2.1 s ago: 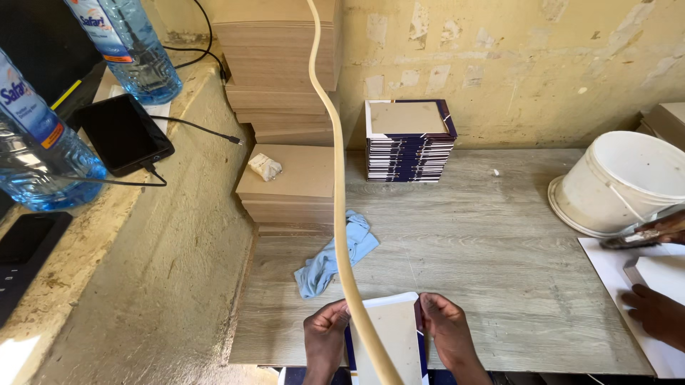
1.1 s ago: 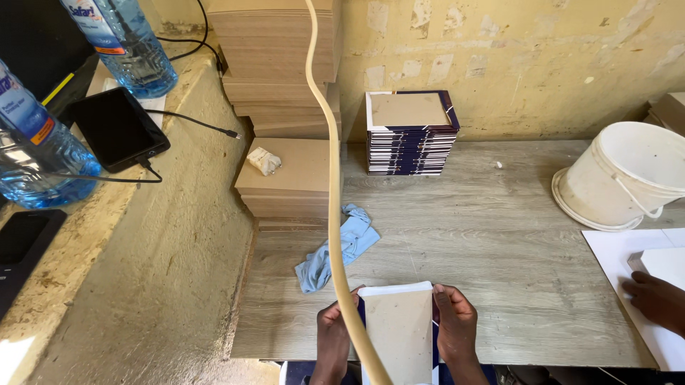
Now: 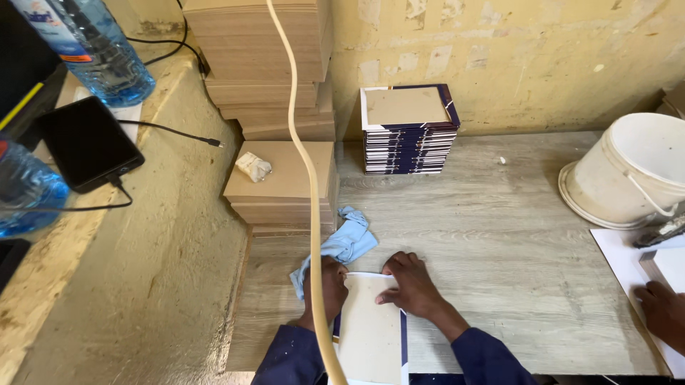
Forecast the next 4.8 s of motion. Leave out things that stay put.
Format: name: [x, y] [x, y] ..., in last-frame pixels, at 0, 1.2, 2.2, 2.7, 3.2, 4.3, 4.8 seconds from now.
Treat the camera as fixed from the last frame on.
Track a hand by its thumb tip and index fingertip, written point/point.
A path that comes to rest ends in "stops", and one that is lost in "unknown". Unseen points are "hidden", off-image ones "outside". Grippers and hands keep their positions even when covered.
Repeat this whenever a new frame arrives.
purple and white printed cover board: [370, 329] [373, 337] [421, 336] [394, 333] [395, 290] outside [413, 380]
light blue cloth: [339, 246] [360, 262] [323, 251] stops
left hand: [337, 281]/[348, 280] [355, 305]/[353, 302] [389, 383]/outside [362, 309]/[348, 338] [384, 352]/[396, 343] [411, 372]/[414, 357] [389, 345]/[386, 351]
right hand: [376, 311]/[387, 283] [378, 290]/[386, 294] outside [434, 376]/[415, 352] [443, 348]/[439, 351] [434, 379]/[407, 364] [457, 340]/[451, 351]

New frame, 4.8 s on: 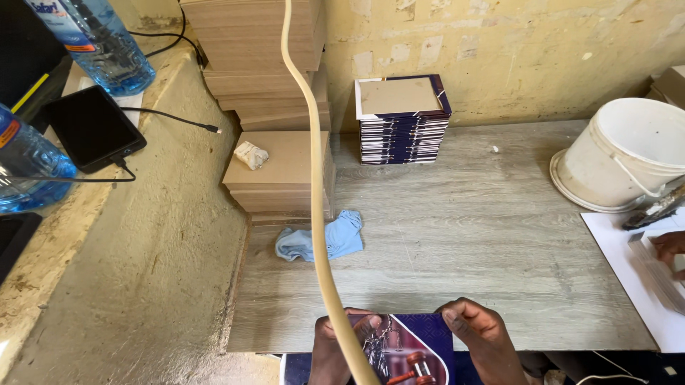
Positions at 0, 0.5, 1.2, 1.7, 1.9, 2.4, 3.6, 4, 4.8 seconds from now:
purple and white printed cover board: [407, 358] [394, 343] [416, 201] [404, 97] stops
purple and white printed cover board: hidden hidden hidden hidden hidden hidden [540, 260] [540, 262] [386, 354]
left hand: [383, 324]/[381, 330] [347, 318]/[361, 313] [344, 277]/[350, 275] [385, 221]/[392, 225] [387, 155]/[385, 151] [370, 93]/[361, 118] [543, 317]/[535, 311] [544, 313]/[541, 312] [341, 376]/[343, 349]
right hand: [449, 319]/[443, 330] [437, 320]/[428, 317] [459, 223]/[437, 207] [395, 131]/[375, 109] [397, 125]/[375, 112] [452, 69]/[444, 94] [592, 318]/[589, 318] [602, 329]/[590, 330] [408, 356]/[404, 350]

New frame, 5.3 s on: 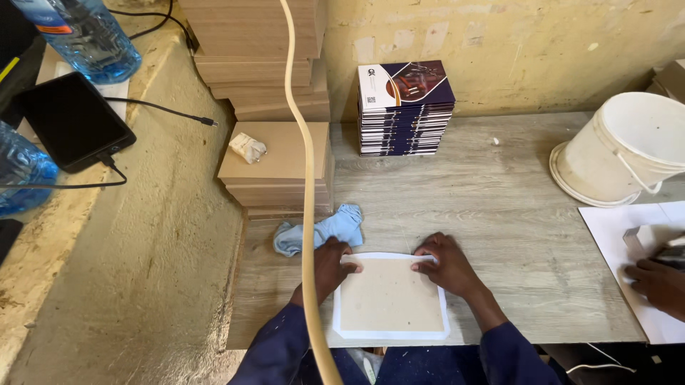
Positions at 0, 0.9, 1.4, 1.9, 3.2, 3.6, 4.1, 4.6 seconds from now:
purple and white printed cover board: [391, 296] [393, 293] [397, 298] [397, 296] [401, 327] [412, 316] [386, 317] [385, 305]
light blue cloth: [323, 232] [323, 232] [323, 232] [394, 237] [335, 227] stops
left hand: [357, 275]/[350, 262] [379, 282]/[379, 261] [378, 281]/[383, 258] [373, 275]/[381, 259] [406, 362]/[401, 362] [391, 345]/[390, 334] [348, 298]/[335, 305] [351, 276]/[344, 265]
right hand: [410, 273]/[415, 260] [391, 285]/[397, 262] [399, 270]/[398, 270] [418, 265]/[424, 269] [425, 270]/[418, 271] [414, 325]/[387, 269] [430, 292]/[432, 299] [363, 294]/[379, 271]

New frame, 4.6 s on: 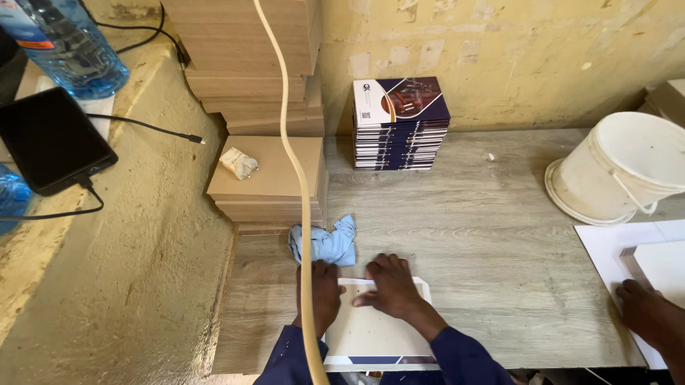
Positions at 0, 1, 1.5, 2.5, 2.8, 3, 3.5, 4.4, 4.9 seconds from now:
purple and white printed cover board: [377, 324] [378, 333] [384, 332] [378, 332] [384, 352] [386, 351] [383, 353] [382, 350] [390, 352]
light blue cloth: [325, 244] [325, 244] [349, 262] [302, 252] stops
left hand: [342, 294]/[335, 282] [356, 321]/[355, 300] [360, 319]/[364, 298] [394, 372]/[379, 382] unknown
right hand: [354, 313]/[371, 288] [374, 332]/[399, 293] [366, 294]/[382, 297] [352, 300]/[357, 281] [407, 317]/[391, 324] [414, 313]/[401, 312] [412, 309]/[410, 299] [421, 305]/[418, 315] [431, 304]/[427, 312]

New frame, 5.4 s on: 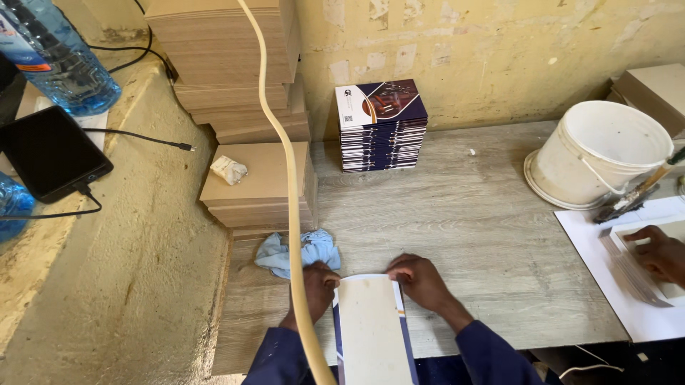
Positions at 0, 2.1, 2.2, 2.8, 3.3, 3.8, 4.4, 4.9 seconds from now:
purple and white printed cover board: [371, 332] [374, 341] [382, 345] [384, 348] [369, 350] [380, 345] [377, 347] [361, 325]
right hand: [396, 283]/[388, 288] [394, 334]/[400, 319] [397, 308]/[392, 318] [398, 302]/[395, 295] [400, 308]/[399, 319] [411, 298]/[410, 311] [414, 305]/[410, 317] [364, 305]/[374, 281]

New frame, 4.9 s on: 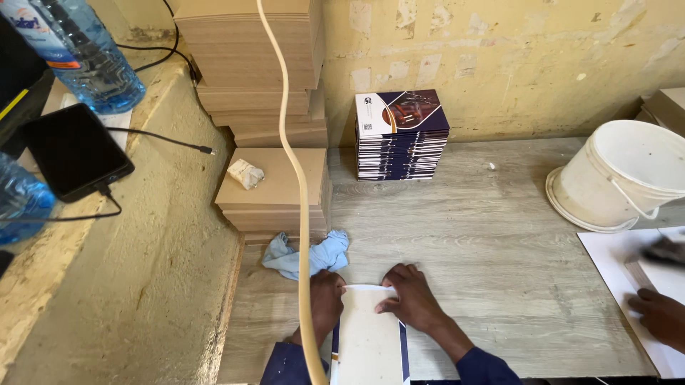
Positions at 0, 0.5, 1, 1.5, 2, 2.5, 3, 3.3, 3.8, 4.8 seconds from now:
purple and white printed cover board: [370, 340] [372, 340] [372, 343] [372, 343] [372, 348] [381, 346] [391, 344] [384, 356] [387, 369] [366, 280]
light blue cloth: [310, 255] [310, 255] [346, 268] [318, 263] [331, 264] [310, 260] stops
left hand: [342, 294]/[346, 296] [365, 320]/[358, 295] [361, 322]/[358, 299] [359, 327]/[358, 307] [361, 327]/[361, 313] [384, 350]/[382, 332] [357, 315]/[361, 334] [359, 324]/[356, 346] [350, 322]/[345, 354] [317, 328]/[335, 331]
right hand: [375, 319]/[386, 295] [347, 281]/[335, 271] [375, 299]/[374, 303] [337, 292]/[334, 300] [356, 296]/[357, 301] unknown

